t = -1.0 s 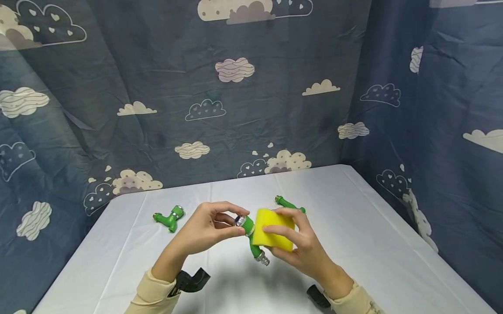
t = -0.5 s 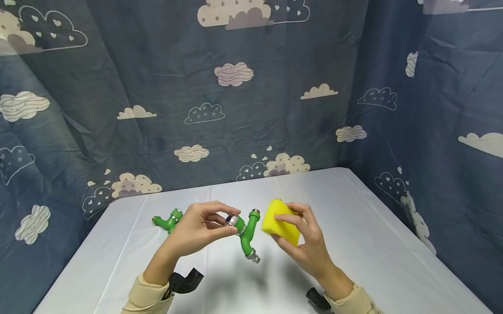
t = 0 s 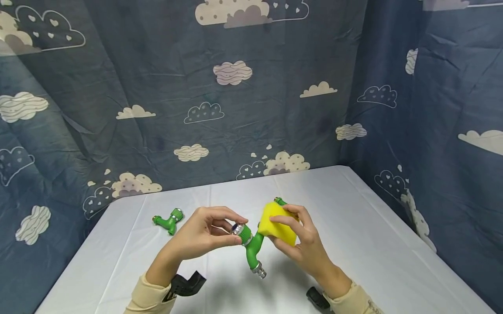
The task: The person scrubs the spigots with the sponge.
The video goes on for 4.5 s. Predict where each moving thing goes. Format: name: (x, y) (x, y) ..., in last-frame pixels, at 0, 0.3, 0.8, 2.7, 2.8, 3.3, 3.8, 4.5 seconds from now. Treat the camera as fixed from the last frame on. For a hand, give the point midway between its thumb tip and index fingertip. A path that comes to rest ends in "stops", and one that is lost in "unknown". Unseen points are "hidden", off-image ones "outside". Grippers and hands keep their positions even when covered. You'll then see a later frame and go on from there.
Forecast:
yellow sponge: (277, 223) (284, 218) (289, 226) (276, 239) (276, 237) (282, 225) (289, 214) (283, 221)
green spigot with metal nozzle: (253, 245) (250, 248) (246, 241) (264, 209) (261, 206) (250, 198) (265, 209) (261, 221)
left hand: (251, 231) (247, 232) (242, 224) (255, 214) (254, 214) (251, 207) (266, 216) (261, 222)
right hand: (277, 226) (285, 218) (296, 215) (283, 217) (286, 215) (288, 217) (291, 214) (283, 223)

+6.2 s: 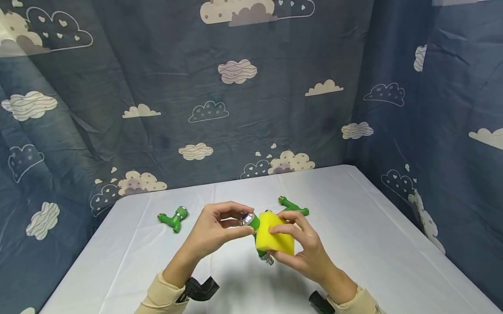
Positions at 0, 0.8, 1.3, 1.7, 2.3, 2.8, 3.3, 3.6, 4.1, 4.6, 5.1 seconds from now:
yellow sponge: (274, 234) (282, 231) (274, 232) (278, 226) (276, 228) (279, 228) (290, 221) (289, 223) (282, 231) (281, 223) (275, 230)
green spigot with metal nozzle: (255, 228) (254, 252) (255, 233) (265, 251) (253, 234) (259, 241) (274, 227) (289, 229) (257, 201) (267, 210) (261, 209)
left hand: (260, 221) (252, 231) (259, 220) (266, 230) (266, 228) (262, 222) (266, 219) (279, 230) (257, 212) (270, 218) (265, 216)
right hand: (277, 236) (287, 219) (279, 231) (281, 228) (279, 229) (280, 230) (296, 207) (296, 206) (289, 217) (283, 226) (280, 230)

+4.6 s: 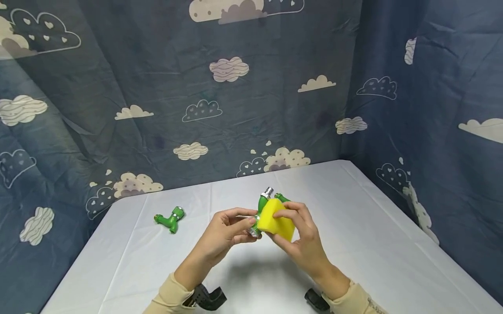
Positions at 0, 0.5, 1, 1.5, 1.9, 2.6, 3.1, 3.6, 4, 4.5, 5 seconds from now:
yellow sponge: (276, 220) (270, 228) (282, 216) (276, 225) (283, 217) (292, 219) (286, 215) (268, 231) (277, 224) (285, 214) (275, 225)
green spigot with metal nozzle: (262, 208) (256, 207) (258, 234) (255, 222) (243, 212) (247, 213) (249, 220) (252, 243) (256, 248) (279, 225) (250, 200)
left hand: (264, 215) (259, 213) (256, 230) (253, 225) (244, 215) (248, 216) (247, 217) (256, 231) (251, 234) (269, 225) (258, 213)
right hand: (278, 223) (275, 227) (283, 213) (278, 218) (287, 209) (298, 207) (291, 209) (271, 235) (282, 212) (292, 199) (283, 211)

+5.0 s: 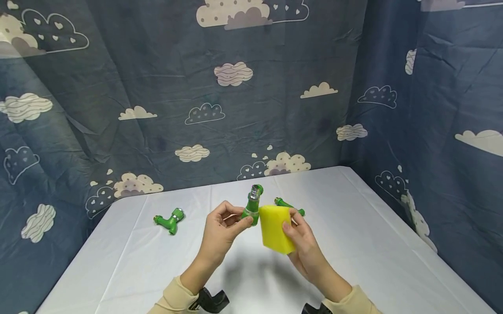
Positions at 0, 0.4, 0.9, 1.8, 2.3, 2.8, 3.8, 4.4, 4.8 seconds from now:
yellow sponge: (277, 229) (281, 219) (281, 219) (268, 230) (278, 222) (286, 219) (293, 219) (294, 215) (294, 215)
green spigot with metal nozzle: (252, 204) (259, 222) (256, 226) (254, 217) (245, 208) (254, 214) (227, 213) (235, 216) (233, 216)
left hand: (259, 217) (269, 229) (262, 234) (264, 217) (253, 206) (256, 214) (232, 210) stops
right hand: (284, 216) (283, 219) (284, 219) (273, 234) (280, 224) (291, 211) (303, 207) stops

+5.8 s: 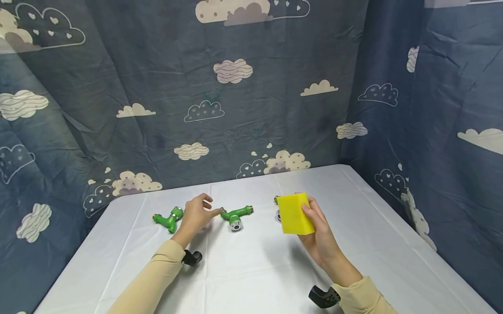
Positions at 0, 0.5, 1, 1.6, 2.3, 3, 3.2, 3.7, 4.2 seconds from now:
yellow sponge: (296, 214) (296, 214) (296, 214) (292, 216) (276, 225) (283, 219) (276, 224) (290, 214) (281, 220)
green spigot with plain spout: (169, 221) (169, 221) (176, 218) (207, 199) (265, 223) (261, 221) (261, 225) (260, 220) (266, 234)
left hand: (224, 205) (196, 204) (188, 212) (215, 194) (269, 214) (264, 211) (265, 213) (261, 211) (273, 222)
right hand: (305, 200) (306, 200) (305, 200) (299, 206) (277, 230) (285, 220) (279, 226) (291, 215) (284, 221)

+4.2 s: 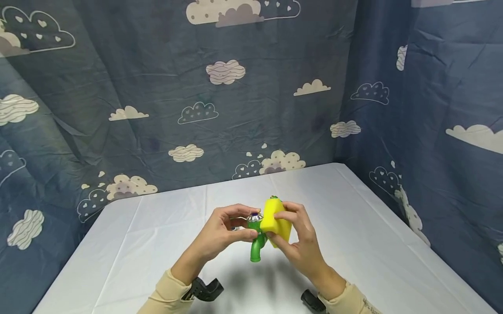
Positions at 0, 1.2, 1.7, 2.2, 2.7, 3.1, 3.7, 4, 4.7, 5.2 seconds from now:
yellow sponge: (276, 221) (273, 225) (275, 223) (280, 221) (275, 239) (280, 227) (279, 224) (275, 227) (276, 227) (279, 239)
green spigot with plain spout: (258, 237) (250, 224) (253, 238) (257, 236) (266, 209) (252, 199) (258, 218) (257, 231) (268, 249) (270, 217)
left hand: (267, 223) (254, 212) (259, 223) (257, 222) (258, 215) (248, 203) (254, 207) (258, 214) (263, 233) (259, 218)
right hand: (279, 221) (277, 227) (277, 224) (287, 209) (281, 213) (286, 216) (283, 223) (279, 228) (284, 215) (281, 216)

